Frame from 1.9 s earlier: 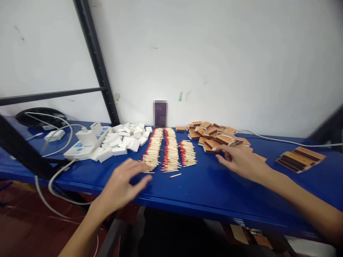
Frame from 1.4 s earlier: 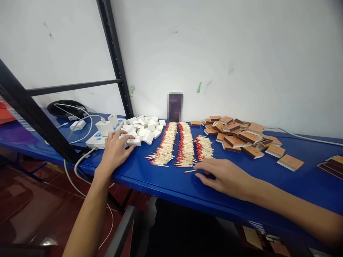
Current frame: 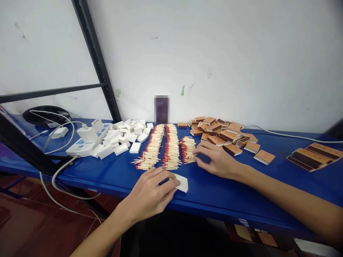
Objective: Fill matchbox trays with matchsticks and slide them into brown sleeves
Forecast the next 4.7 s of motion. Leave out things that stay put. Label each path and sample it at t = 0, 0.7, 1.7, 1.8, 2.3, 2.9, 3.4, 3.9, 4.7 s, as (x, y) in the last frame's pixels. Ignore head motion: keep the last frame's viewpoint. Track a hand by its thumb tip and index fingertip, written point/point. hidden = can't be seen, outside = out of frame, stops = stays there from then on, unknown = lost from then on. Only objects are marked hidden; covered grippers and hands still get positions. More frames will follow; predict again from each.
white matchbox tray: (181, 183) (176, 185) (172, 191) (172, 191) (171, 191) (171, 188) (171, 191) (171, 194) (171, 190)
red-tipped matchstick: hidden hidden hidden hidden (169, 175) (176, 175) (171, 187) stops
left hand: (173, 188)/(180, 186) (170, 193)/(173, 183) (164, 200)/(167, 190) (165, 199)/(166, 190) (164, 199)/(166, 191) (165, 197)/(165, 185) (165, 201)/(170, 187) (165, 203)/(168, 186) (166, 199)/(170, 184)
right hand: (196, 157)/(193, 158) (178, 171)/(177, 172) (174, 170)/(173, 173) (174, 171)/(173, 174) (177, 174)/(176, 177) (182, 177)/(187, 179) (183, 175)/(183, 175) (178, 177)/(180, 179) (180, 176)/(180, 179)

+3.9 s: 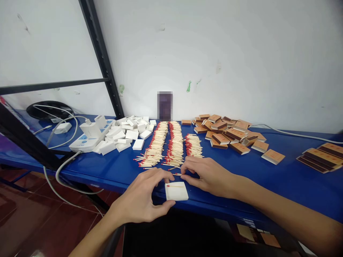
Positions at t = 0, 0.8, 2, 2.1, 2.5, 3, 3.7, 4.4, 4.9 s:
red-tipped matchstick: (178, 174) (179, 176) (175, 189) (175, 189) hidden hidden hidden hidden hidden
red-tipped matchstick: hidden hidden (172, 172) (174, 174) (174, 184) (177, 184) hidden hidden hidden
red-tipped matchstick: hidden hidden hidden hidden hidden (171, 168) (172, 170) (170, 169) (178, 174)
left hand: (170, 201)/(173, 183) (170, 197)/(175, 182) (169, 202)/(171, 182) (169, 201)/(171, 182) (171, 199)/(171, 178) (171, 199)/(174, 184) (170, 199)/(177, 190) (170, 200)/(172, 190) (170, 197)/(168, 183)
right hand: (183, 175)/(185, 177) (185, 174)/(185, 177) (177, 173)/(177, 176) (178, 174)/(180, 177) (180, 185)/(182, 186) (180, 171)/(179, 173) (176, 169)/(174, 170) (177, 170)/(176, 176) (185, 176)/(188, 180)

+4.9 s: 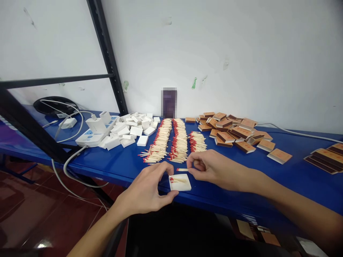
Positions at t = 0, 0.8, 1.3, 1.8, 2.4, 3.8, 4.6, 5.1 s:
red-tipped matchstick: hidden (174, 161) (175, 164) (184, 166) hidden hidden hidden hidden
red-tipped matchstick: hidden hidden hidden hidden (180, 161) (176, 166) hidden hidden
right hand: (189, 172)/(192, 176) (181, 164)/(179, 169) (183, 165)/(183, 170) (194, 171)/(194, 171) (188, 165)/(186, 166) (185, 167)/(185, 169) (185, 163)/(186, 168) (189, 168)/(193, 173)

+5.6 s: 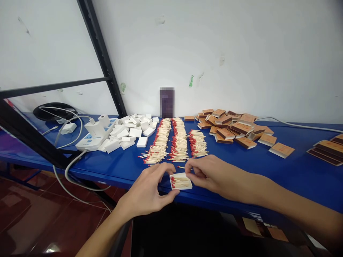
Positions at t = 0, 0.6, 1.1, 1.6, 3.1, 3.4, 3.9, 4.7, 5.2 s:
white matchbox tray: (181, 181) (181, 182) (156, 181) (152, 178) (182, 174) stops
red-tipped matchstick: (181, 168) (180, 177) hidden hidden hidden hidden hidden hidden hidden
left hand: (176, 190)/(175, 175) (177, 190)/(178, 170) (150, 188)/(137, 185) (148, 186)/(144, 176) (143, 156)/(142, 160) (142, 155)/(140, 159) (150, 157)/(150, 157) (133, 154)/(130, 158) (135, 157)/(133, 161)
right hand: (189, 175)/(193, 180) (186, 176)/(192, 181) (158, 165)/(159, 164) (161, 166)/(162, 169) (192, 180)/(187, 173) (192, 181)/(187, 173) (192, 181)/(184, 171) (192, 181)/(183, 170) (192, 181)/(183, 167)

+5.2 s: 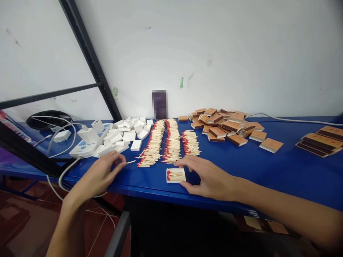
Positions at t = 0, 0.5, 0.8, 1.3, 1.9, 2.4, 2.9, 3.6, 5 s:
red-tipped matchstick: hidden hidden hidden (142, 153) (142, 153) (150, 163) (176, 171) hidden hidden
left hand: (129, 161)/(127, 165) (145, 156)/(144, 157) (133, 153)/(132, 151) (139, 157)/(139, 158) (138, 156)/(138, 158) (147, 161)/(146, 163) (172, 169)/(173, 172) (135, 156)/(137, 153) (162, 169)/(165, 165)
right hand: (185, 181)/(176, 168) (185, 182)/(174, 166) (185, 182)/(176, 169) (185, 181)/(175, 170) (185, 182)/(175, 169) (185, 183)/(174, 165) (178, 173)/(177, 173) (180, 165)/(170, 164) (180, 171)/(179, 175)

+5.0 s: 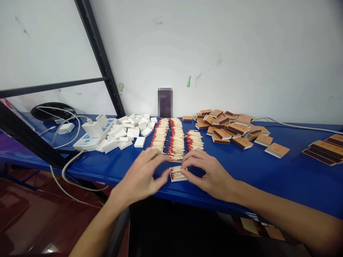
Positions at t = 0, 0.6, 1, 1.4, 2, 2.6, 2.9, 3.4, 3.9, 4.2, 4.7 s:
red-tipped matchstick: hidden hidden (145, 151) (143, 152) (177, 170) hidden hidden hidden hidden hidden hidden
red-tipped matchstick: hidden hidden hidden hidden hidden (195, 163) (177, 167) (177, 171) hidden hidden hidden
left hand: (165, 167)/(169, 163) (141, 151)/(144, 149) (142, 151)/(144, 152) (139, 151)/(140, 154) (173, 171)/(174, 170) (143, 163)/(141, 163) (143, 163)/(143, 166) (144, 164)/(144, 168) (170, 168)/(169, 172) (169, 166)/(171, 160) (145, 164)/(147, 167)
right hand: (184, 170)/(183, 173) (187, 174)/(180, 169) (185, 178)/(176, 168) (185, 179)/(177, 169) (186, 179)/(179, 154) (200, 160)/(202, 167) (183, 164)/(185, 169) (185, 180)/(181, 176) (187, 180)/(183, 178) (203, 159)/(200, 159) (200, 158)/(196, 160)

